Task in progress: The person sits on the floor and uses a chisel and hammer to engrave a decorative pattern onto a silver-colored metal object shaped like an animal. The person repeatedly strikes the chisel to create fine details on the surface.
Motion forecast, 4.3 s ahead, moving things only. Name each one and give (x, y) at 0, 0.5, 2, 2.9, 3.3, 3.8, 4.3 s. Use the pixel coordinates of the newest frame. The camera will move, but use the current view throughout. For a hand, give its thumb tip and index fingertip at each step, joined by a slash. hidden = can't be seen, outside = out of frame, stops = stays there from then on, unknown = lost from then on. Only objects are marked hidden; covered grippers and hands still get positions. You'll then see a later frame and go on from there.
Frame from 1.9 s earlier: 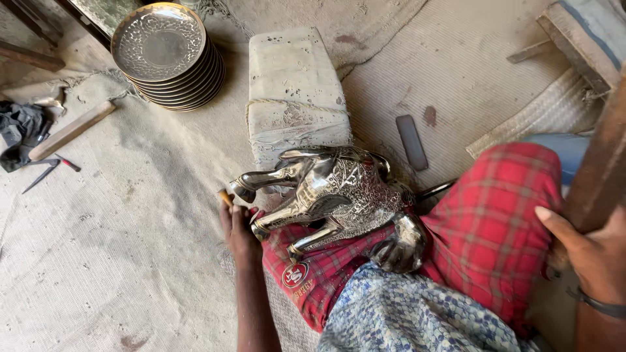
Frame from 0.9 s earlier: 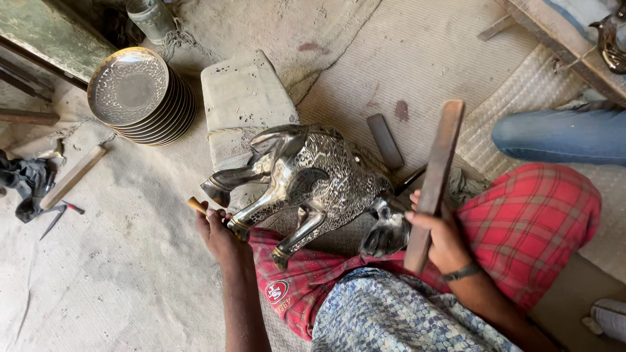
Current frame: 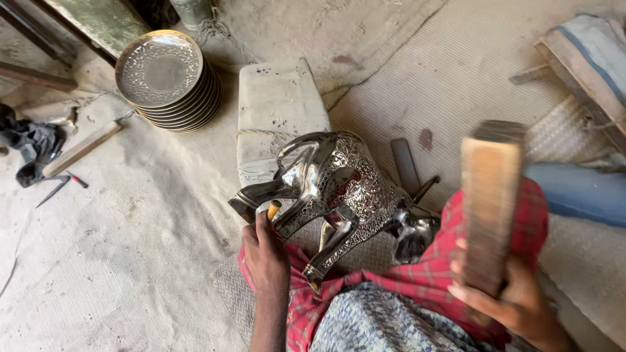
small orange-handled chisel: (272, 211) (267, 215) (324, 181) stops
wooden striking bar: (489, 220) (582, 134) (393, 137) (400, 141) (404, 131) (403, 136) (425, 97)
left hand: (269, 232)/(261, 212) (263, 229)/(258, 213) (326, 194)/(325, 159) (325, 193)/(329, 161) (325, 196)/(328, 161) (325, 196)/(329, 164) (325, 196)/(331, 166)
right hand: (466, 298)/(467, 255) (539, 191)/(555, 174) (410, 146)/(395, 113) (418, 149)/(406, 117) (420, 143)/(408, 121) (421, 145)/(404, 118) (418, 143)/(406, 116)

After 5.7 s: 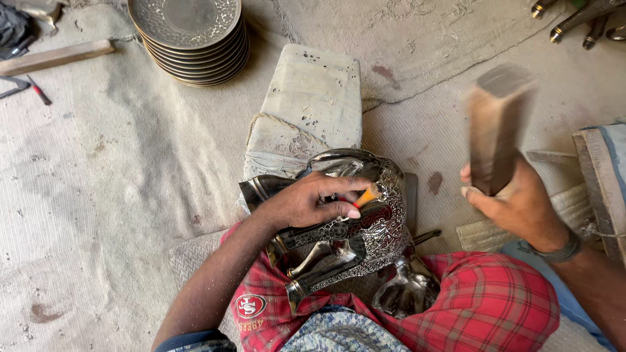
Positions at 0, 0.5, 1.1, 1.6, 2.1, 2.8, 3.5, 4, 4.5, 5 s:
small orange-handled chisel: (363, 199) (352, 191) (315, 216) (346, 191) (351, 193) (351, 193) (350, 193) (349, 194) (340, 192) (341, 195)
wooden striking bar: (495, 142) (444, 179) (473, 120) (432, 161) (423, 153) (423, 156) (426, 164) (423, 181) (424, 184) (427, 177)
left hand: (353, 213)/(371, 183) (345, 205)/(363, 182) (324, 238)/(318, 209) (346, 208)/(351, 171) (346, 209)/(355, 176) (344, 209)/(354, 178) (344, 210)/(357, 177) (344, 211)/(356, 192) (342, 210)/(343, 171) (342, 214)/(344, 185)
right hand: (467, 192)/(469, 154) (463, 200)/(463, 159) (446, 191)/(456, 179) (447, 201)/(453, 157) (451, 200)/(444, 154) (454, 201)/(445, 157) (454, 203)/(448, 159) (457, 213)/(449, 164) (465, 211)/(451, 170) (450, 197)/(441, 151)

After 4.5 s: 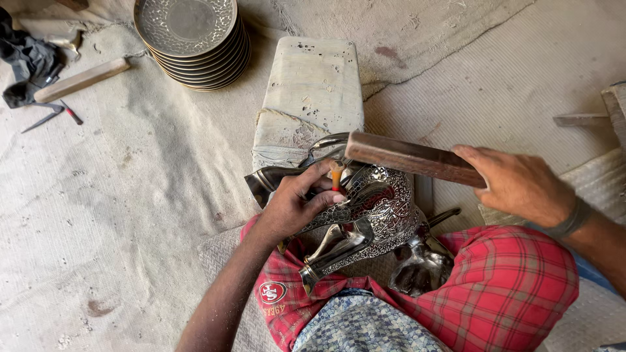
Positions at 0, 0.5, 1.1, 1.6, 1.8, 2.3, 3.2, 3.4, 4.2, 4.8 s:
small orange-handled chisel: (335, 182) (337, 185) (338, 188) (338, 187) (337, 186) (339, 187) (329, 166) (354, 180) (361, 187) (362, 187)
wooden striking bar: (428, 162) (423, 156) (429, 138) (418, 165) (463, 111) (441, 129) (446, 148) (442, 170) (505, 124) (471, 140)
left hand: (339, 200)/(336, 161) (340, 204)/(339, 175) (339, 207)/(340, 171) (339, 208)/(341, 172) (339, 205)/(338, 168) (339, 206)/(341, 170) (339, 183)/(330, 150) (353, 196)/(361, 162) (354, 204)/(371, 176) (355, 202)/(372, 173)
right hand: (475, 187)/(455, 145) (451, 175)/(435, 128) (464, 183)/(447, 139) (458, 181)/(449, 143) (449, 183)/(451, 147) (459, 184)/(458, 149) (467, 189)/(469, 148) (468, 188)/(460, 152) (471, 179)/(473, 149) (474, 175)/(473, 142)

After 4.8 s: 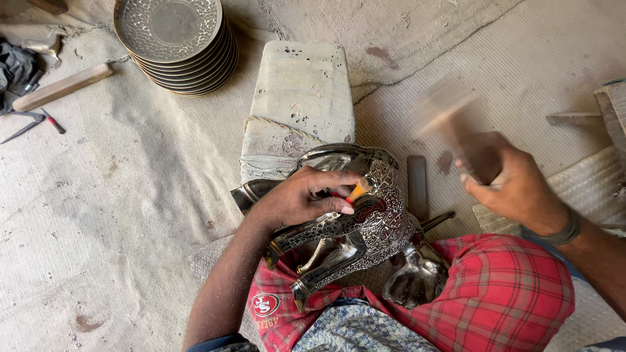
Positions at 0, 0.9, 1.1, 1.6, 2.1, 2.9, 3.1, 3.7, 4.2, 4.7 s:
small orange-handled chisel: (355, 195) (350, 185) (346, 180) (351, 183) (356, 186) stops
wooden striking bar: (466, 142) (446, 161) (437, 165) (450, 146) (439, 162) (496, 125) (486, 132) (449, 160) (463, 151) (445, 165)
left hand: (348, 210)/(365, 179) (345, 203)/(358, 172) (343, 201)/(352, 165) (346, 203)/(359, 168) (351, 207)/(366, 175) (353, 209)/(370, 178) stops
right hand: (469, 177)/(467, 144) (472, 183)/(467, 141) (466, 189)/(453, 150) (471, 172)/(468, 136) (466, 184)/(453, 143) (471, 178)/(469, 150) (471, 179)/(471, 143) (463, 177)/(461, 157) (461, 173)/(462, 156) (471, 179)/(469, 149)

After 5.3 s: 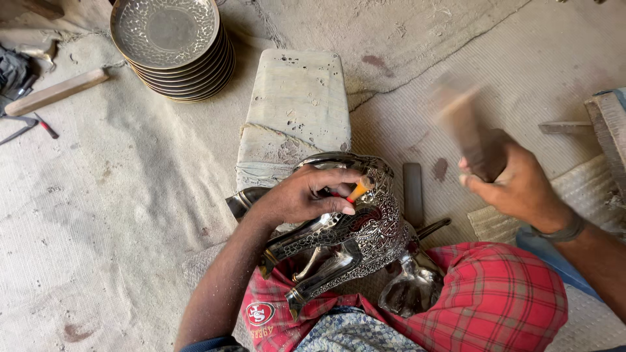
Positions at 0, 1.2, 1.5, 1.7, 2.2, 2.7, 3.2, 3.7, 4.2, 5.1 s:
small orange-handled chisel: (357, 193) (358, 187) (358, 181) (359, 183) (359, 183) (359, 184) (358, 183) (358, 184) (361, 180) (363, 176)
wooden striking bar: (474, 137) (498, 132) (440, 175) (437, 162) (466, 131) (471, 129) (492, 116) (442, 160) (511, 118) (428, 183)
left hand: (349, 210)/(367, 179) (348, 207)/(366, 177) (350, 203)/(366, 169) (351, 203)/(367, 168) (352, 204)/(365, 168) (352, 205)/(366, 172) (350, 204)/(366, 169) (349, 203)/(366, 169) (351, 202)/(368, 169) (355, 198)/(370, 162)
right hand: (466, 179)/(466, 159) (473, 175)/(474, 152) (464, 192)/(453, 155) (457, 181)/(455, 145) (467, 169)/(472, 143) (464, 174)/(467, 148) (469, 177)/(470, 140) (465, 180)/(466, 140) (472, 172)/(474, 136) (448, 195)/(436, 165)

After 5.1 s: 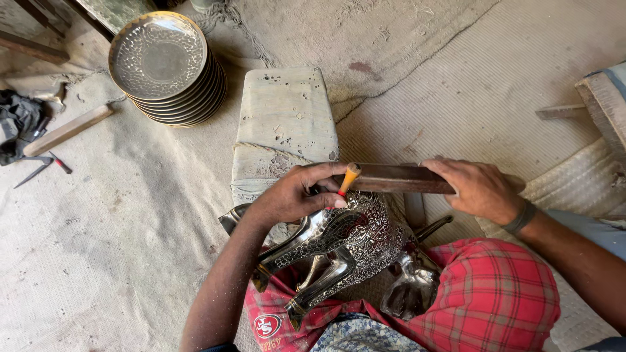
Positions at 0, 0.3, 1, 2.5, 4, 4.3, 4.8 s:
wooden striking bar: (423, 180) (431, 147) (427, 162) (476, 112) (445, 136) (422, 172) (423, 158)
left hand: (341, 205)/(353, 167) (341, 208)/(354, 173) (339, 207)/(351, 175) (336, 201)/(348, 166) (351, 207)/(364, 176) (350, 209)/(361, 184) (349, 209)/(363, 175)
right hand: (445, 189)/(428, 160) (447, 181)/(441, 144) (452, 182)/(449, 144) (453, 168)/(458, 146) (440, 189)/(439, 159) (439, 184)/(438, 156) (440, 187)/(441, 162)

